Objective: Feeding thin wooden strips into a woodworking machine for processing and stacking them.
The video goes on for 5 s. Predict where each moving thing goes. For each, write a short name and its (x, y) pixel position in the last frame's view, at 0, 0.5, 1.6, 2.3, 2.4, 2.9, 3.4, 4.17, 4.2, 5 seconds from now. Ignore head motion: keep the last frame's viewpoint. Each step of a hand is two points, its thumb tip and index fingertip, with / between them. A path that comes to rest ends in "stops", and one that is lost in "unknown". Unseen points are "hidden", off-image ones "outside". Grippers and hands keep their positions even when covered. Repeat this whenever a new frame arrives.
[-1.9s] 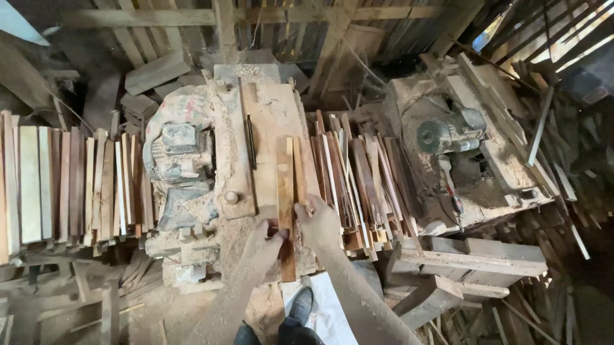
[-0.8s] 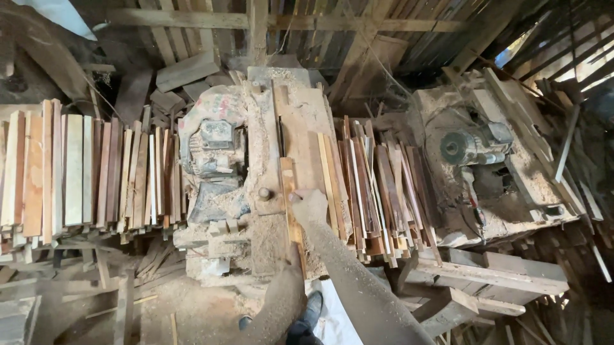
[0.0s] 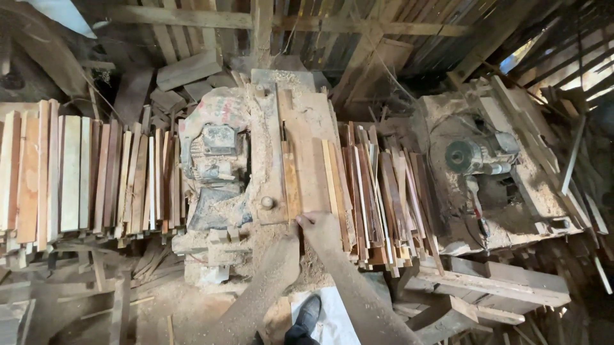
orange-brown wooden strip: (292, 194) (290, 168) (322, 197) (297, 228) (296, 223) (294, 190) (291, 167) (328, 214) (331, 212) (210, 184)
pale yellow wooden strips: (333, 189) (333, 189) (333, 189) (333, 189) (333, 189) (333, 189) (333, 189) (346, 192) (347, 191) (219, 175)
left hand: (289, 254)/(294, 221) (292, 223)/(293, 205) (302, 245)/(292, 222) (294, 311)/(296, 249) (296, 306)/(299, 251) (294, 258)/(296, 220) (291, 221)/(292, 222) (321, 264)/(319, 246) (323, 260)/(320, 243) (231, 245)/(220, 222)
right hand: (297, 219)/(299, 230) (294, 195)/(294, 196) (316, 194)/(310, 191) (294, 209)/(297, 207) (293, 205)/(292, 210) (292, 196)/(293, 195) (292, 184)/(293, 183) (331, 229)/(345, 213) (331, 232)/(346, 214) (231, 238)/(232, 215)

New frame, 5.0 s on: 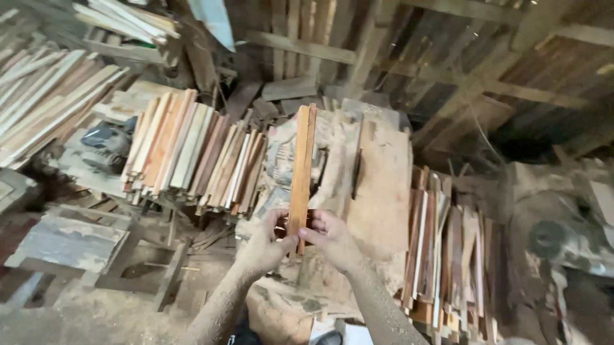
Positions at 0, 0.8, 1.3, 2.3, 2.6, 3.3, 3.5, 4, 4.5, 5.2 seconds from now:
orange-brown wooden strip: (299, 177) (146, 125) (143, 124) hidden hidden hidden hidden hidden hidden hidden
pale yellow wooden strips: (309, 172) (164, 126) (157, 128) hidden hidden hidden hidden hidden hidden hidden
reddish wooden board: hidden hidden hidden hidden hidden hidden hidden (509, 275) (476, 279) (349, 279)
flat dark brown wooden slat: hidden hidden hidden hidden hidden (514, 262) (507, 262) (490, 250) (478, 258) (478, 258)
left hand: (295, 237)/(291, 214) (161, 178)/(152, 162) (217, 172)/(221, 165) (463, 291)/(447, 272) (476, 290)/(459, 274) (486, 296)/(469, 283) (484, 297)/(470, 287) (514, 301)/(490, 296) (463, 313)/(456, 312) (340, 330)/(339, 326)
right hand: (297, 230)/(301, 213) (165, 169)/(180, 166) (223, 179)/(229, 167) (449, 273)/(451, 268) (474, 285)/(479, 284) (484, 305)/(483, 317) (501, 297)/(496, 303) (490, 304)/(491, 306) (490, 267)/(478, 261) (356, 258)/(359, 280)

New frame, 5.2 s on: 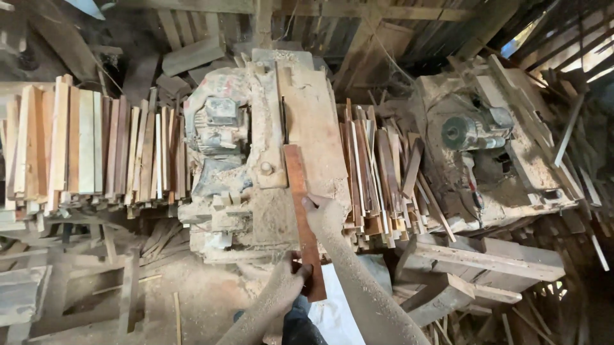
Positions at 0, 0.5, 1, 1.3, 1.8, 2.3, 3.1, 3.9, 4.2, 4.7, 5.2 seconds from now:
reddish wooden board: (303, 218) (297, 208) (295, 197) (294, 181) (291, 162) (290, 143) (302, 217) (297, 217) (297, 209) (295, 193) (292, 161)
left hand: (307, 265)/(306, 262) (307, 294)/(294, 253) (296, 279)/(293, 230) (290, 257)/(293, 212) (294, 230)/(293, 216) (287, 203)/(286, 171) (310, 264)/(304, 289) (304, 272)/(295, 250) (319, 293)/(289, 236) (293, 271)/(294, 218) (288, 231)/(291, 187)
right hand: (305, 199)/(313, 216) (298, 191)/(298, 188) (294, 180)/(296, 174) (294, 165)/(300, 161) (296, 180)/(301, 191) (292, 160)/(297, 155) (312, 216)/(305, 206) (295, 197)/(296, 194) (294, 189)/(296, 187) (293, 173)/(295, 171) (293, 183)/(302, 196)

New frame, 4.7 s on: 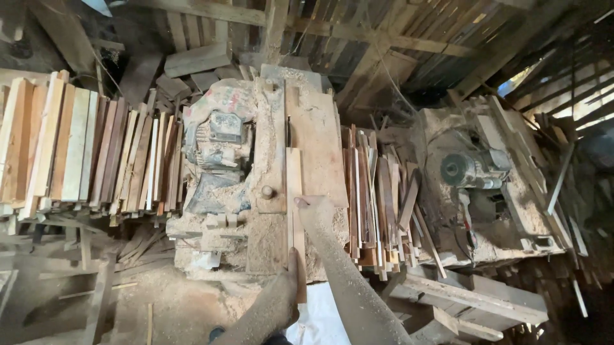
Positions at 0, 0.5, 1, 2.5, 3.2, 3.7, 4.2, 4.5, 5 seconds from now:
reddish wooden board: (296, 220) (296, 188) (293, 160) (311, 239) (298, 248) (291, 237) (294, 234) (294, 231) (291, 211)
left hand: (288, 305)/(292, 247) (286, 262)/(293, 215) (287, 227)/(291, 190) (307, 250)/(311, 254) (302, 270)/(295, 268) unknown
right hand: (296, 200)/(297, 197) (295, 210)/(304, 225) (292, 182)/(295, 180) (330, 235)/(326, 231) (301, 213)/(300, 222) (287, 208)/(292, 204) (289, 204)/(293, 201) (294, 201)/(291, 204) (294, 218)/(305, 232)

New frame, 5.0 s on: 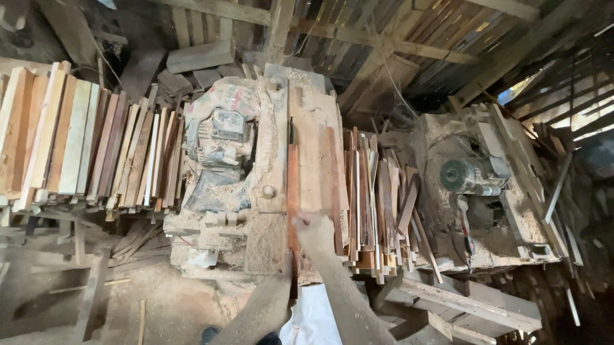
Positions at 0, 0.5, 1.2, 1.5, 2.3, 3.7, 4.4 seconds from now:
reddish wooden board: (293, 213) (293, 189) (294, 162) (295, 213) (303, 254) (294, 219) (294, 178)
left hand: (283, 304)/(288, 250) (285, 263)/(291, 240) (287, 219)/(290, 194) (293, 273)/(288, 268) (300, 301)/(302, 289) (286, 303)/(295, 251) (288, 244)/(293, 209)
right hand: (295, 219)/(306, 235) (293, 212)/(290, 216) (295, 181)/(298, 178) (298, 241)/(309, 257) (302, 226)/(304, 217) (294, 202)/(295, 198) (291, 195)/(292, 191)

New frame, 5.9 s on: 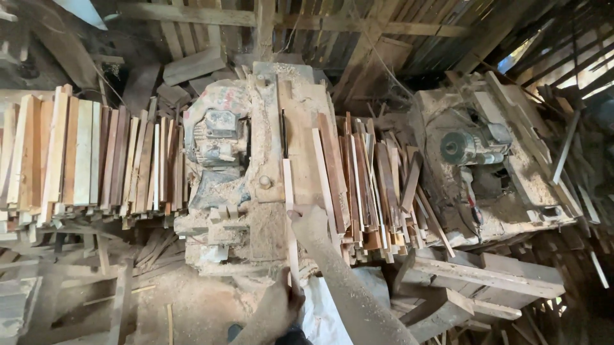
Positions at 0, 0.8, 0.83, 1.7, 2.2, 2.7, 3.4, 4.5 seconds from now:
reddish wooden board: (291, 228) (288, 199) (289, 196) (286, 160) (298, 237) (302, 213) (290, 217) (286, 151)
left hand: (300, 295)/(294, 274) (289, 278)/(292, 231) (288, 276)/(292, 229) (291, 215)/(292, 212) (306, 277)/(300, 299) (305, 273)/(304, 270) (290, 307)/(294, 254) (290, 215)/(288, 185)
right hand: (290, 211)/(289, 212) (289, 209)/(292, 224) (289, 211)/(291, 226) (285, 180)/(289, 180) (306, 244)/(294, 227) (298, 200)/(301, 192) (287, 198)/(291, 193) (286, 174)/(287, 172)

